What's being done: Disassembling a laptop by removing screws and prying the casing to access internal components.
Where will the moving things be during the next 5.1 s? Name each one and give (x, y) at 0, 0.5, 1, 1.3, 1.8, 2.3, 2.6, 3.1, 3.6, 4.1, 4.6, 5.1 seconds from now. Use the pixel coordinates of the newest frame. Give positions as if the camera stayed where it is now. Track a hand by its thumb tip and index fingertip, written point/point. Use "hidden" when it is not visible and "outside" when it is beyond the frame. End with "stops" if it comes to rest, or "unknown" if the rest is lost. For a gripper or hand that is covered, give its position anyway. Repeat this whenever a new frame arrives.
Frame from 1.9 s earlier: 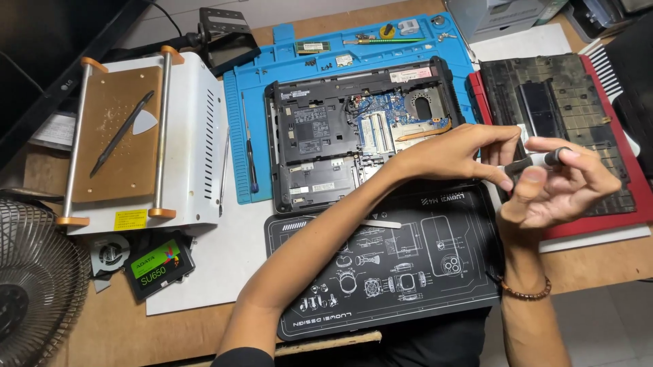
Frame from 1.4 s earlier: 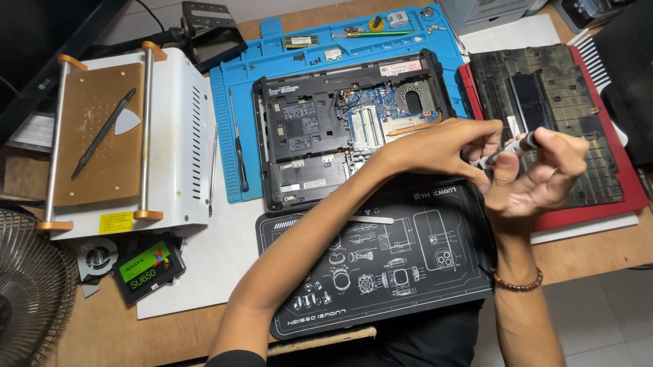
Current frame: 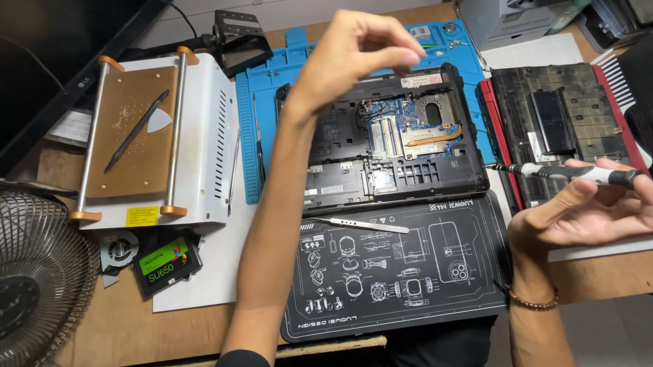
black and white precision screwdriver: (566, 173) (542, 165) (513, 169) (490, 162) (476, 151) (462, 134) (468, 136) (552, 116) (460, 155) (366, 217) (357, 221) (366, 209)
left hand: (421, 60)/(420, 60) (329, 72)/(337, 75) (336, 75)/(343, 61) (343, 74)/(344, 64) (349, 69)/(347, 61) (349, 67)/(348, 59) (350, 66)/(348, 59) (348, 68)/(349, 60) (322, 66)/(333, 76) (294, 61)/(305, 69) (297, 61)/(310, 70) (302, 60)/(314, 69)
right hand: (594, 178)/(638, 179) (565, 166)/(598, 167) (537, 176)/(570, 178) (507, 168)/(541, 172) (476, 155)/(515, 151) (462, 131)/(498, 112) (467, 138)/(506, 120) (576, 111)/(606, 108) (461, 164)/(468, 142) (376, 231)/(364, 211) (372, 229)/(351, 214) (362, 215)/(367, 199)

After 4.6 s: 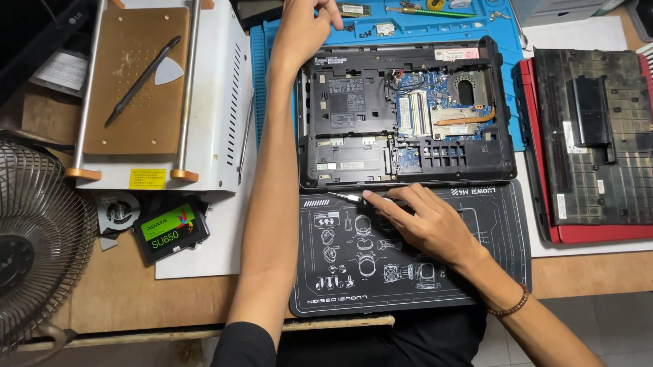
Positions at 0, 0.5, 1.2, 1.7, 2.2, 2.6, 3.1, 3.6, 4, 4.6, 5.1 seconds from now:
black and white precision screwdriver: (374, 201) (394, 190) (325, 170) (310, 148) hidden hidden hidden hidden hidden hidden hidden
right hand: (388, 210)/(370, 192) (388, 196)/(397, 179) (328, 178)/(324, 157) (297, 173)/(302, 150) (303, 175)/(296, 186) (282, 160)/(303, 160) (294, 160)/(310, 161) (270, 164)/(303, 154) (273, 186)/(309, 166) (305, 163)/(309, 170) (307, 157)/(314, 165)

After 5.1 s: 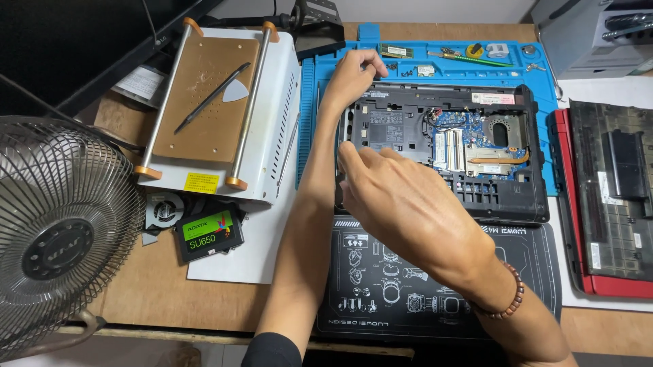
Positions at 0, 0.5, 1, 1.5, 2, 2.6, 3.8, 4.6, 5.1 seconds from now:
right hand: (358, 180)/(364, 188) (356, 183)/(352, 184) (350, 188)/(354, 186) (356, 185)/(352, 183) (351, 187)/(354, 179) (336, 186)/(359, 173) (351, 186)/(355, 179) (345, 185)/(363, 181) (343, 179)/(369, 176)

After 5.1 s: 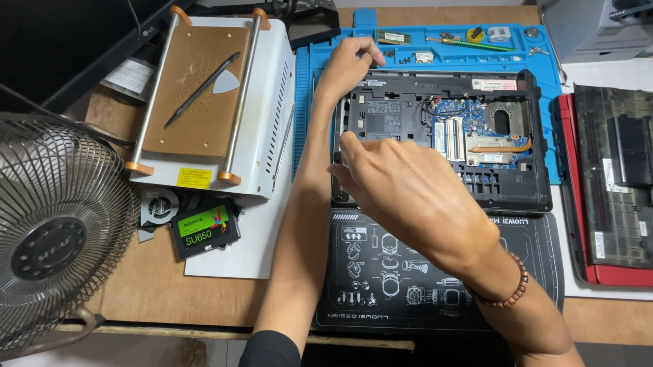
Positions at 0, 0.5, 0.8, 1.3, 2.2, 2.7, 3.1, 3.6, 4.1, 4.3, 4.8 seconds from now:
right hand: (339, 171)/(365, 168) (324, 170)/(353, 167) (350, 178)/(351, 185) (323, 188)/(343, 165) (330, 177)/(344, 171) (312, 191)/(347, 180) (320, 188)/(342, 167) (312, 193)/(334, 177) (323, 188)/(348, 164) (358, 181)/(347, 167) (360, 175)/(373, 158)

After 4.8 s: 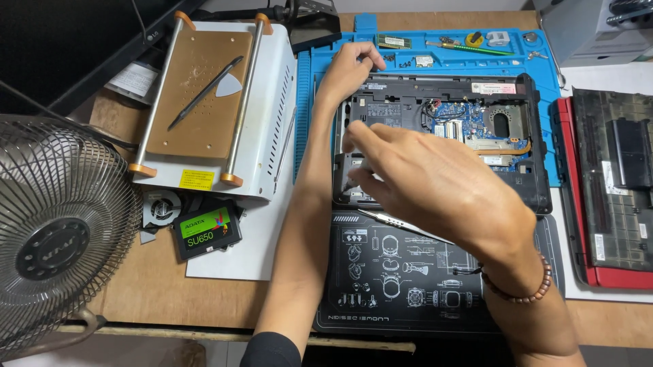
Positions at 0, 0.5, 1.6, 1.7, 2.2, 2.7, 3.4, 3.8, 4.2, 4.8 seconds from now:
black and white precision screwdriver: hidden (463, 46) (448, 54) (449, 54) (470, 44) (472, 46) (510, 31) (500, 20) (488, 6) (460, 61)
left hand: (370, 60)/(384, 70) (370, 55)/(384, 63) (386, 64)/(407, 63) (387, 65)/(408, 64) (393, 64)/(412, 50) (399, 67)/(414, 55) (403, 61)/(405, 52) (401, 60)/(403, 52) (399, 61)/(402, 51) (374, 37)/(401, 3)
right hand: (360, 177)/(372, 160) (469, 26)/(482, 33) (460, 47)/(460, 43) (460, 48)/(460, 42) (487, 36)/(486, 32) (490, 38)/(486, 35) outside outside/(516, 11) outside (456, 66)/(463, 73)

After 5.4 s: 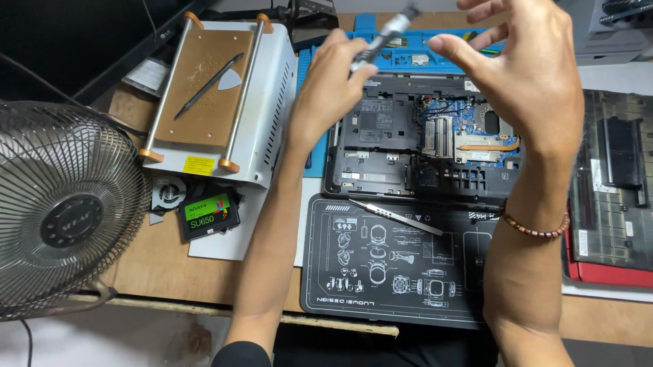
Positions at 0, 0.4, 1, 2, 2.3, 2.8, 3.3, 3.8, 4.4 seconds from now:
black and white precision screwdriver: (377, 44) (306, 79) (303, 92) (299, 99) (299, 99) (299, 99) (299, 99) (299, 99) (291, 99)
left hand: (373, 69)/(366, 74) (312, 111)/(315, 75) (306, 132)/(309, 102) (328, 115)/(340, 111) (332, 118)/(344, 112) (331, 120)/(344, 116) (330, 121)/(343, 118) (330, 120)/(343, 117) (306, 116)/(312, 113)
right hand: (430, 39)/(463, 8) (431, 43)/(455, 21) (438, 57)/(455, 34) (443, 139)/(441, 139) (452, 146)/(456, 158) (453, 144)/(465, 178) (439, 153)/(454, 184) (386, 198)/(400, 206) (394, 231)/(392, 219)

